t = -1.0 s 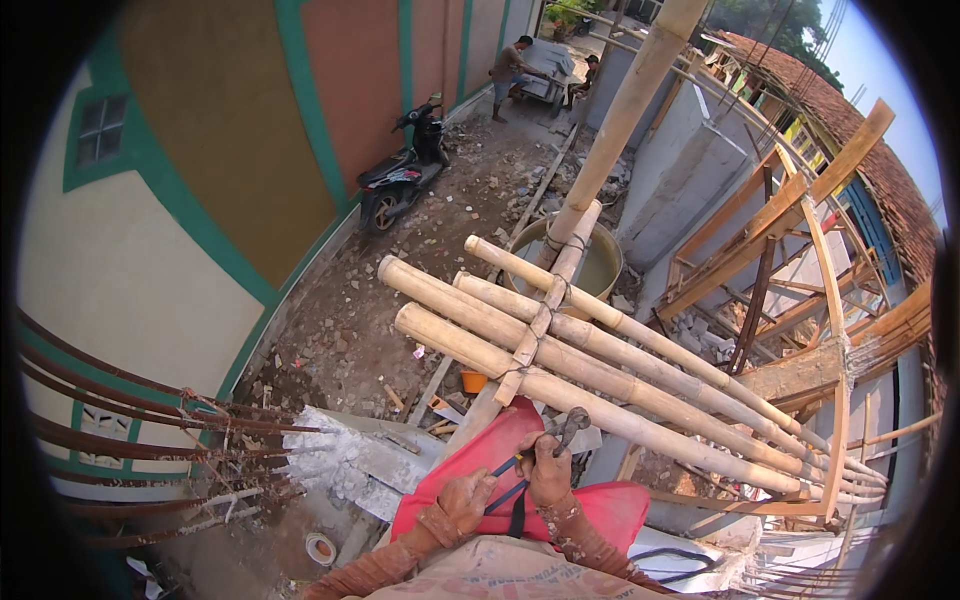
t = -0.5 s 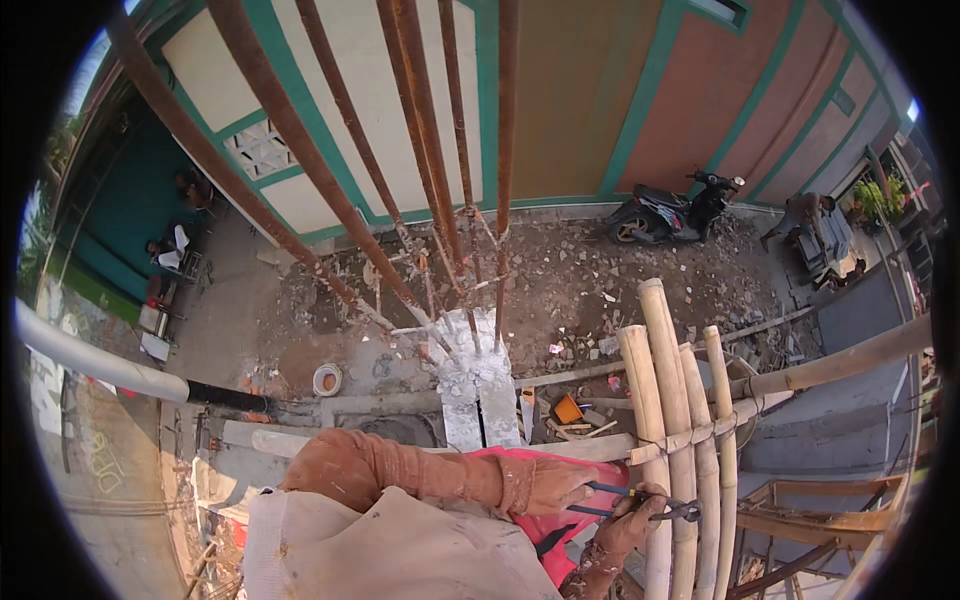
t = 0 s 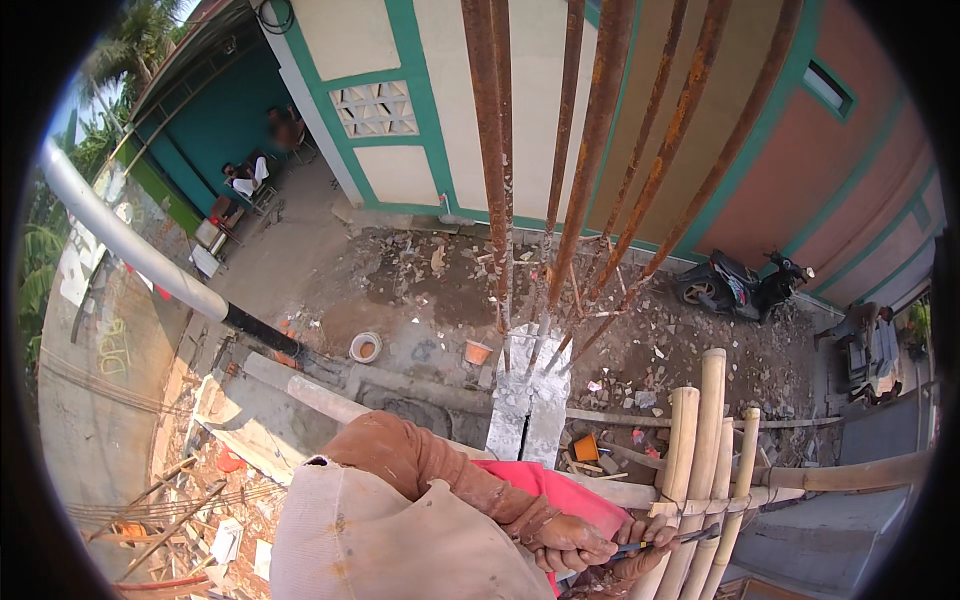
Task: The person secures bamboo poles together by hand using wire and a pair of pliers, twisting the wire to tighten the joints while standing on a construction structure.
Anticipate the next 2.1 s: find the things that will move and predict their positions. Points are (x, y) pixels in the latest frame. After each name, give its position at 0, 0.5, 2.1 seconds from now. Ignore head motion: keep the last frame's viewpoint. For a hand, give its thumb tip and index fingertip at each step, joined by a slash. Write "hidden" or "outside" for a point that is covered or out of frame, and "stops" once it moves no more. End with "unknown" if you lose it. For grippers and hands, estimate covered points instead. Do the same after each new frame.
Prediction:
metal pliers with blue handles: (663, 543) (667, 581) (662, 579)
left hand: (619, 542)/(581, 553) (573, 470)/(581, 453) (616, 498)/(633, 472)
right hand: (677, 546)/(653, 544) (693, 576)/(685, 567) (635, 577)/(648, 591)

